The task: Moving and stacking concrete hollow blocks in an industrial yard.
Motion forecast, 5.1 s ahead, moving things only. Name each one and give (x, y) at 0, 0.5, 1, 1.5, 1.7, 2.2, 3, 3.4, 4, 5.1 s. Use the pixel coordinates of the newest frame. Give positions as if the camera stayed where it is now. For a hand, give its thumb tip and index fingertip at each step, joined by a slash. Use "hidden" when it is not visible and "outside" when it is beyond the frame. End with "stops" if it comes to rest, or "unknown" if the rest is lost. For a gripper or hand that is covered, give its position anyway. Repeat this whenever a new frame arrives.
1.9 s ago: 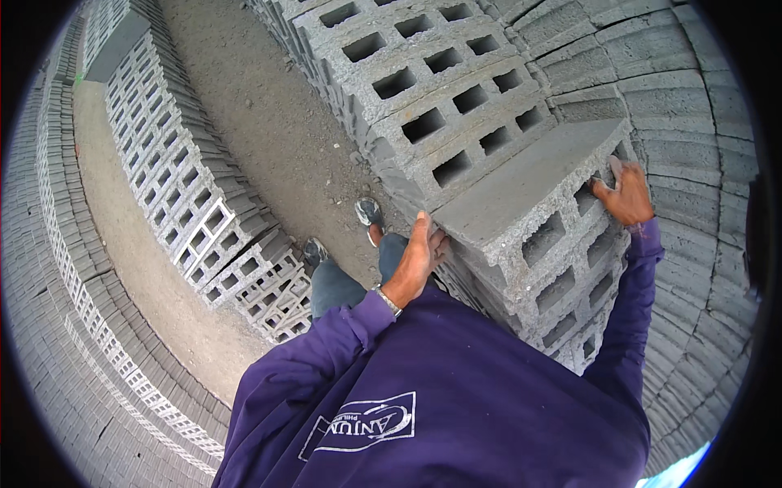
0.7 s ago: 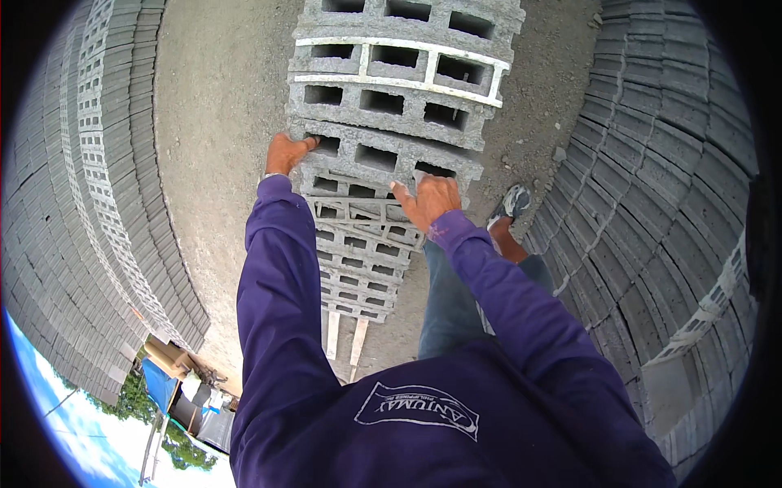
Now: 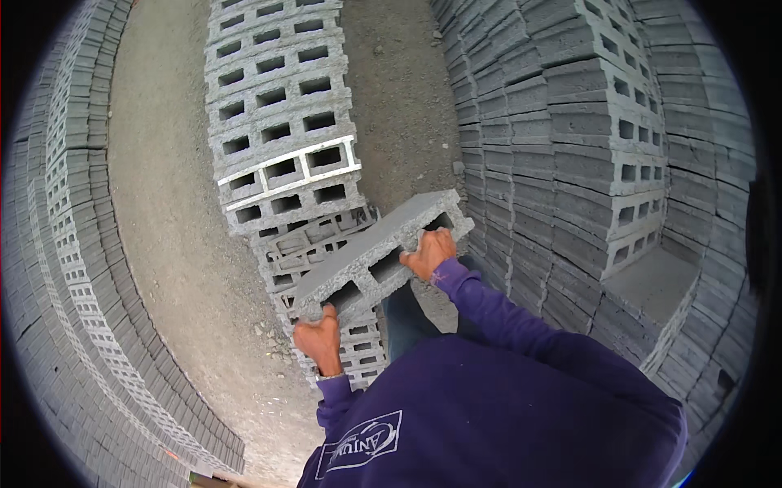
gray concrete hollow block: (379, 256) (691, 274) (702, 271) (678, 265) (682, 263) (663, 262) hidden hidden hidden hidden
white ladder-shaped metal frame: (286, 172) (286, 172) (286, 172) (286, 172) (286, 172) (286, 172) (280, 176) (292, 166) (434, 113) (399, 126)
gray concrete hollow block: (287, 204) (287, 204) (287, 204) (287, 204) (287, 204) (287, 204) (287, 204) (287, 204) (281, 209) (282, 220)
left hand: (328, 306)/(317, 316) (544, 321)/(492, 357) (645, 319)/(620, 320) (588, 249)/(575, 242) (595, 248)/(579, 242) (556, 226)/(534, 237) (270, 218)/(278, 217) (349, 210)/(336, 200) (353, 197)/(324, 208) (343, 227)/(298, 233)
right hand: (403, 255)/(421, 249) (643, 260)/(652, 257) (677, 271)/(682, 269) (671, 271)/(677, 261) (677, 267)/(682, 263) (684, 262)/(690, 252) (316, 188)/(311, 176) (319, 168)/(310, 154) (432, 116)/(416, 140) (392, 142)/(386, 159)

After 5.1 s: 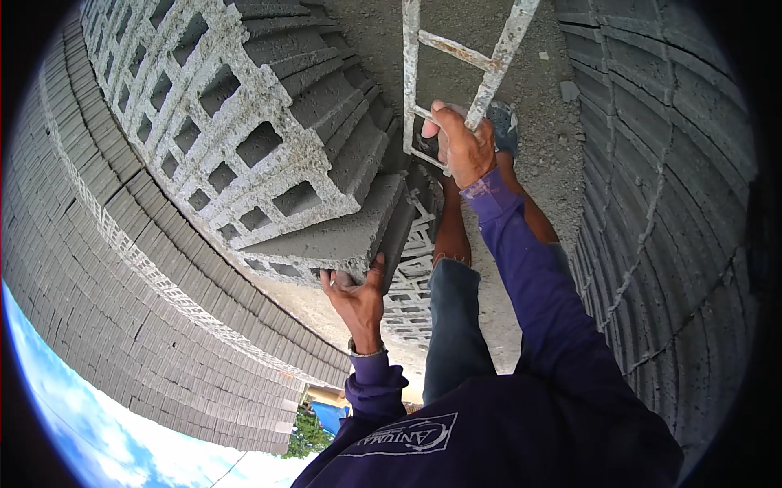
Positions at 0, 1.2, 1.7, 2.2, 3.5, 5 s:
white ladder-shaped metal frame: (455, 61) (450, 4) outside outside (78, 123) (352, 10)
gray concrete hollow block: (299, 259) (282, 262) stops
gray concrete hollow block: (254, 218) (290, 220) (276, 218) (255, 227) stops
gray concrete hollow block: (222, 177) (222, 177) (222, 177) (232, 175) (249, 160) (244, 183)
left hand: (382, 258)/(329, 261) (361, 202)/(338, 234) (364, 203)/(335, 224) (333, 101)/(303, 134) (353, 107)/(335, 119) (324, 171)/(294, 201)
right hand: (443, 107)/(439, 139) (425, 52)/(416, 90) (459, 59)/(454, 94) (466, 41)/(462, 79) (116, 139)/(158, 134) (370, 47)/(381, 81)

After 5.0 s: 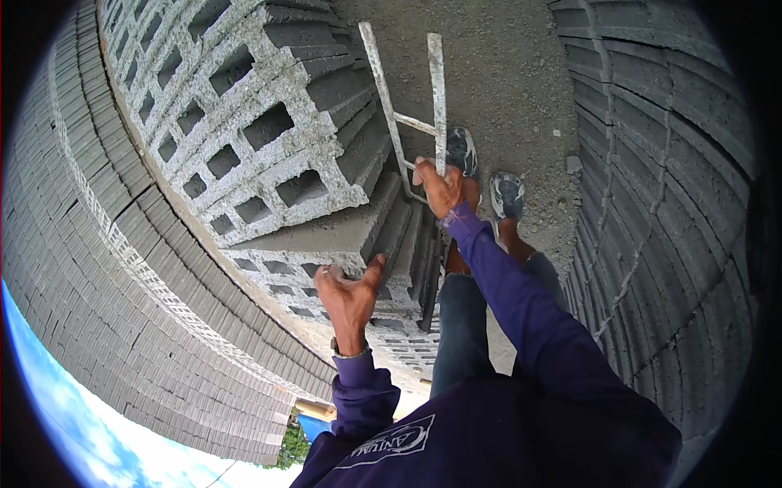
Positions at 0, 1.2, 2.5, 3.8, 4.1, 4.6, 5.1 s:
white ladder-shaped metal frame: (413, 122) (489, 46) (424, 27) outside outside outside outside
gray concrete hollow block: (253, 210) (249, 211) (284, 217) (252, 221) stops
gray concrete hollow block: (222, 161) (222, 161) (222, 161) (250, 176) (245, 186) (245, 184) (224, 176)
gray concrete hollow block: (191, 117) (191, 117) (191, 117) (191, 117) (191, 117) (191, 117) (191, 133)
left hand: (376, 257)/(350, 279) (364, 161)/(329, 180) (369, 210)/(343, 234) (346, 154)/(308, 184) (335, 158)/(302, 181) (342, 146)/(306, 175) (297, 54)/(268, 88)
right hand: (422, 156)/(425, 182) (462, 105)/(455, 141) (419, 69)/(420, 101) (386, 12)/(387, 44) (404, 21)/(404, 56) outside/(392, 26) outside/(411, 19)

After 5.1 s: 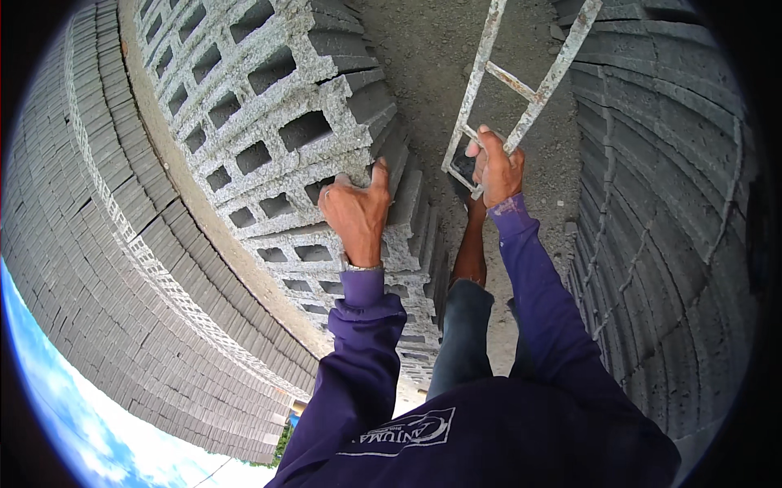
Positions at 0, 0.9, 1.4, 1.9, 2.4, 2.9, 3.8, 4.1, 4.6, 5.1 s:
white ladder-shaped metal frame: (513, 83) (441, 67) (467, 49) (498, 39) outside outside (155, 89) outside outside outside
gray concrete hollow block: (276, 206) (295, 206) (292, 211) (287, 210) (287, 210) hidden hidden hidden hidden hidden
gray concrete hollow block: (253, 157) (253, 157) (253, 157) (261, 154) (264, 163) (283, 211) stops
gray concrete hollow block: hidden (230, 103) (230, 103) (230, 103) (230, 103) (254, 153) (268, 152) (265, 155) (271, 178) (271, 162)
left hand: (386, 168)/(356, 186) (382, 199)/(366, 219) (386, 196)/(363, 219) (380, 113)/(339, 130) (372, 122)/(348, 154) (385, 111)/(359, 127) (397, 101)/(374, 109) (388, 112)/(363, 128) (348, 175)/(333, 188) (369, 140)/(339, 147)
right hand: (490, 127)/(480, 154) (444, 103)/(442, 127) (453, 94)/(450, 122) (474, 81)/(468, 107) (472, 18)/(468, 48) outside/(393, 12) (164, 96)/(206, 105) outside/(421, 15) (421, 5)/(418, 40) (470, 28)/(471, 60)

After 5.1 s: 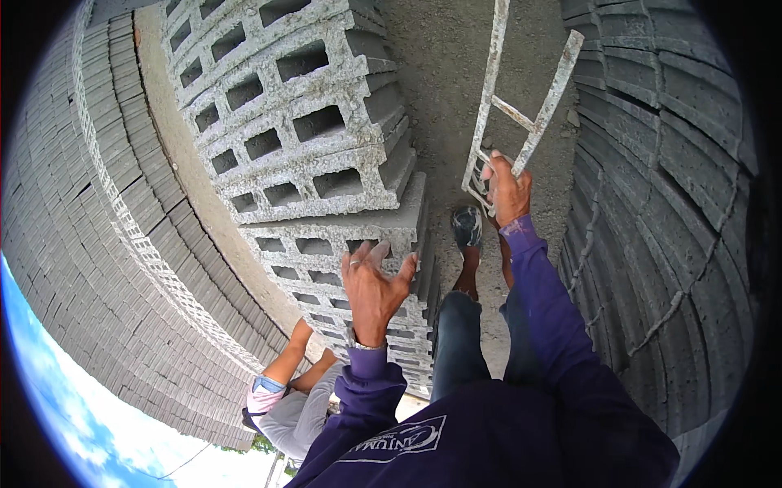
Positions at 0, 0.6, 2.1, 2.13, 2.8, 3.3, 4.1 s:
white ladder-shaped metal frame: (513, 113) (532, 68) (525, 34) (516, 38) (457, 66) (551, 9) (191, 85)
gray concrete hollow block: (263, 144) (263, 144) (263, 144) (263, 144) (263, 144) (272, 148) (283, 135)
left hand: (406, 250)/(380, 246) (395, 167)/(369, 187) (403, 182)/(384, 192) (402, 183)/(383, 193) (385, 202)/(358, 221) (384, 116)/(346, 126) (398, 106)/(384, 112)
right hand: (500, 155)/(493, 181) (501, 109)/(488, 137) (478, 89)/(466, 122) (481, 93)/(469, 123) (447, 101)/(442, 125) (506, 50)/(491, 77) (195, 98)/(234, 106)

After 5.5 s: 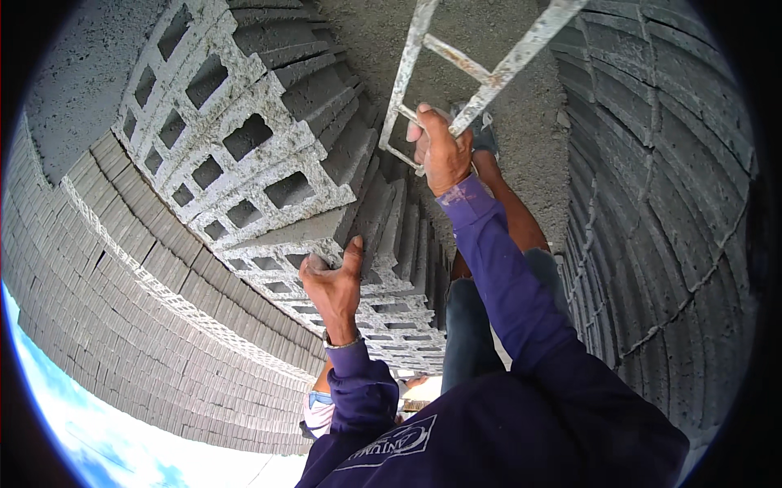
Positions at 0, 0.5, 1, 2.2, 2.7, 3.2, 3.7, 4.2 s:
white ladder-shaped metal frame: (458, 60) (509, 69) outside outside outside outside outside hidden
gray concrete hollow block: (207, 172) (207, 172) (207, 172) (207, 172) (207, 172) (207, 172) (221, 171) (230, 169)
left hand: (354, 239)/(343, 259) (373, 230)/(341, 237) (349, 151)/(333, 170) (357, 159)/(340, 182) (318, 190)/(310, 216) (343, 179)/(315, 201) (321, 97)/(304, 124) (328, 104)/(308, 125)
right hand: (419, 109)/(415, 140) (490, 120)/(485, 150) (328, 37)/(362, 101) (425, 48)/(422, 87) (400, 38)/(392, 77) (454, 34)/(446, 66) (398, 25)/(398, 76) (123, 3)/(180, 47)

